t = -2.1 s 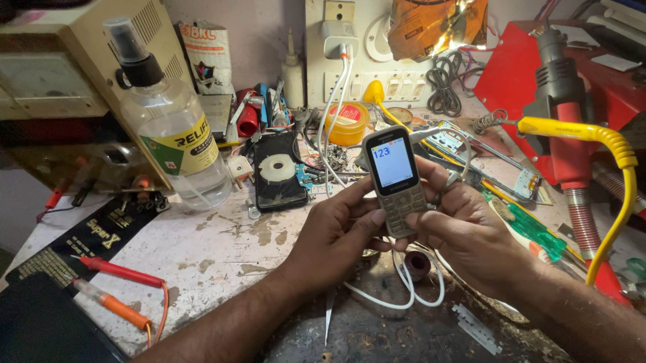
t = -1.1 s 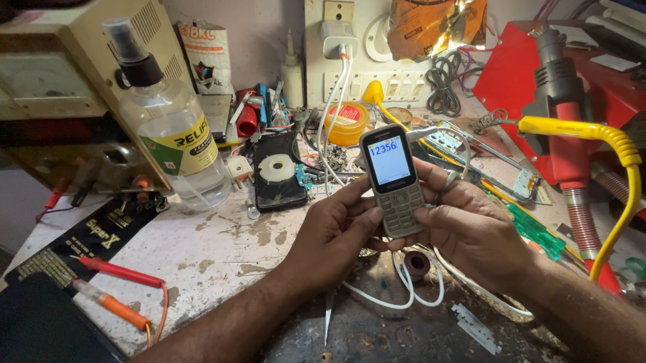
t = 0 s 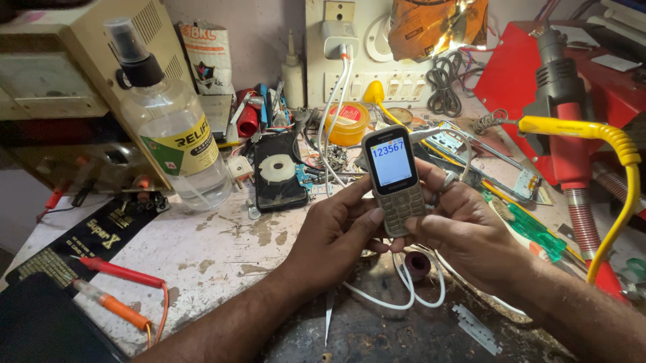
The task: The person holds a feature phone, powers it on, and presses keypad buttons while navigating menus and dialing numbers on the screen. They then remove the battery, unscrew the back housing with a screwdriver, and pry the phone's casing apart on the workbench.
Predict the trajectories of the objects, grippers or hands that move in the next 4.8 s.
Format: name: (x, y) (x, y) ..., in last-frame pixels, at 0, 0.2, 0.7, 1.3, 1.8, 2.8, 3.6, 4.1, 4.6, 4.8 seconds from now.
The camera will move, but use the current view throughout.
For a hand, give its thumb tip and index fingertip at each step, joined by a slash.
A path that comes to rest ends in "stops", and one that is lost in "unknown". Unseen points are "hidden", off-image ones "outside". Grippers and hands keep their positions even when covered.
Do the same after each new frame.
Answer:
left hand: (379, 215)/(387, 174) (376, 213)/(384, 172) (378, 212)/(390, 177) (380, 215)/(388, 173) (377, 213)/(386, 174) (377, 211)/(385, 176) (380, 214)/(387, 174) (380, 215)/(386, 175) (382, 220)/(393, 180) (382, 213)/(394, 185)
right hand: (411, 220)/(388, 165) (418, 222)/(392, 164) (428, 220)/(390, 164) (407, 234)/(393, 164) (417, 227)/(391, 165) (423, 219)/(389, 165) (410, 228)/(388, 166) (428, 214)/(391, 170) (425, 204)/(397, 171) (428, 206)/(396, 174)

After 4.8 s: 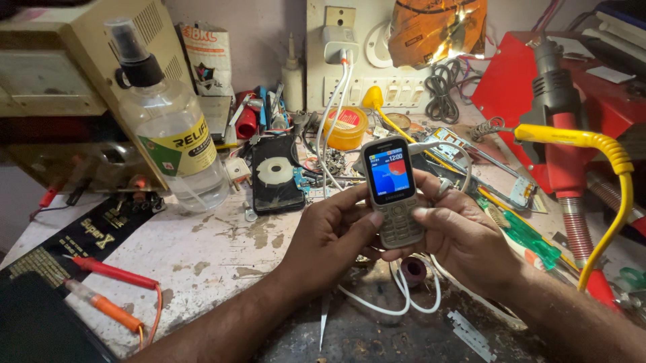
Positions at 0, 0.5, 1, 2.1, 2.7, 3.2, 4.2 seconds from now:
left hand: (379, 218)/(392, 190) (375, 219)/(388, 193) (377, 222)/(388, 195) (384, 229)/(389, 189) stops
right hand: (424, 211)/(393, 179) (417, 211)/(388, 181) (405, 222)/(388, 190) (411, 219)/(394, 192) (409, 211)/(391, 192) (416, 212)/(394, 185) (425, 210)/(396, 182)

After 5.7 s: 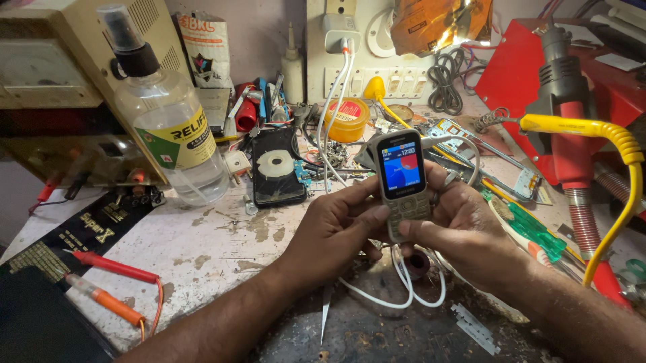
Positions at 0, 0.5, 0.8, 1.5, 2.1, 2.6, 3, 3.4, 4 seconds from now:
right hand: (406, 228)/(395, 180) (400, 223)/(388, 177) (395, 219)/(384, 178) (404, 228)/(389, 175) (403, 222)/(390, 167) (400, 226)/(387, 175) (403, 223)/(390, 174) stops

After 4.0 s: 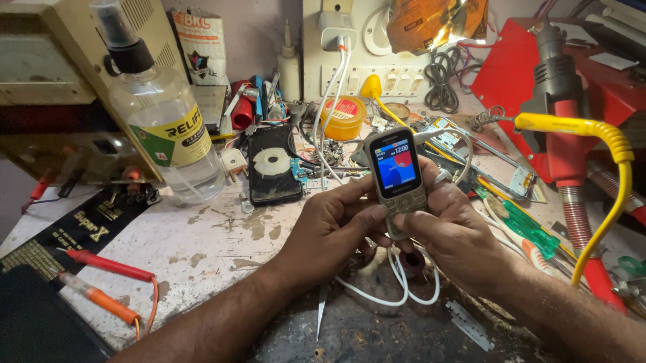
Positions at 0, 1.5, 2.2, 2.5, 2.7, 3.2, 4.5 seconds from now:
beige keypad feature phone: (399, 184) (400, 183) (398, 181) (397, 178) (391, 173) (392, 176) (385, 179)
left hand: (381, 213)/(393, 179) (381, 211)/(392, 176) (384, 210)/(391, 172) (375, 203)/(375, 159) (375, 199)/(373, 156) (379, 203)/(376, 155) (380, 214)/(382, 172)
right hand: (402, 217)/(389, 173) (405, 222)/(388, 173) (399, 217)/(388, 161) (421, 209)/(389, 163) (410, 198)/(394, 159) (407, 215)/(402, 157) (398, 217)/(387, 169)

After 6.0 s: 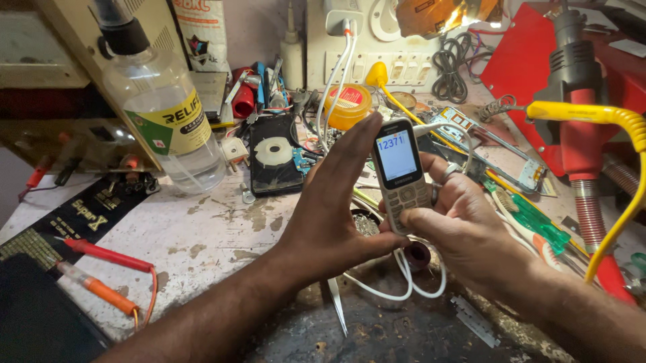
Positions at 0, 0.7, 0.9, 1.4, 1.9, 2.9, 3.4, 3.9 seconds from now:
right hand: (408, 217)/(395, 169) (404, 213)/(392, 165) (403, 211)/(395, 163) (408, 211)/(393, 165) (410, 210)/(391, 156) (425, 218)/(399, 166) (435, 216)/(394, 165) (408, 222)/(397, 169)

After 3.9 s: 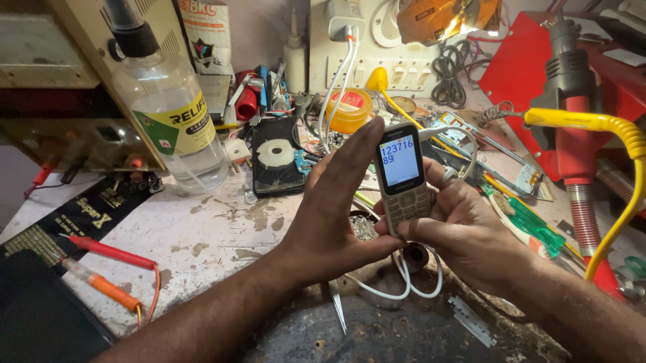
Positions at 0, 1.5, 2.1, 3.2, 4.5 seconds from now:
beige keypad feature phone: (403, 180) (400, 176) (400, 173) (398, 175) (372, 183)
left hand: (401, 244)/(375, 129) (405, 248)/(365, 121) (406, 247)/(366, 117) (403, 245)/(365, 119) (390, 210)/(359, 120)
right hand: (407, 225)/(397, 172) (423, 223)/(393, 173) (426, 220)/(394, 169) (422, 222)/(391, 178) (410, 179)/(421, 164)

